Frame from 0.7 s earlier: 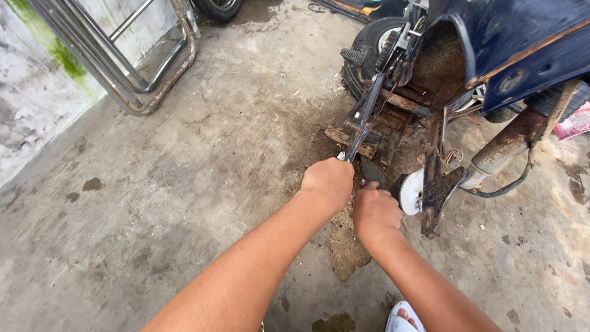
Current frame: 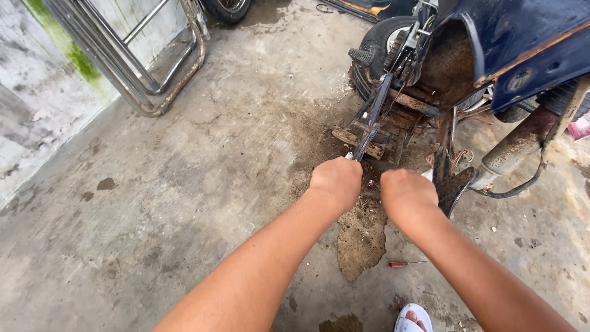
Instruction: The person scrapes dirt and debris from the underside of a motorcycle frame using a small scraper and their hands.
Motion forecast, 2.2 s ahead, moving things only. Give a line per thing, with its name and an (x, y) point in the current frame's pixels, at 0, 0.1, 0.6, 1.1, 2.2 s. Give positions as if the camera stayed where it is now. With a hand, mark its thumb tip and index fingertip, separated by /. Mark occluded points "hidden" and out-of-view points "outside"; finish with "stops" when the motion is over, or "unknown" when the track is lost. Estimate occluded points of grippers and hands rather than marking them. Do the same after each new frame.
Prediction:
small metal scraper with dark green handle: (383, 169) (381, 170) (383, 172) (385, 174) (380, 189)
left hand: (347, 184)/(345, 182) (348, 183)/(346, 182) (343, 179)/(341, 183) (345, 191)/(341, 194) (345, 190)/(340, 195)
right hand: (398, 194)/(395, 195) (393, 192)/(393, 190) (373, 186)/(382, 183) (377, 219)/(393, 182) (367, 221)/(360, 210)

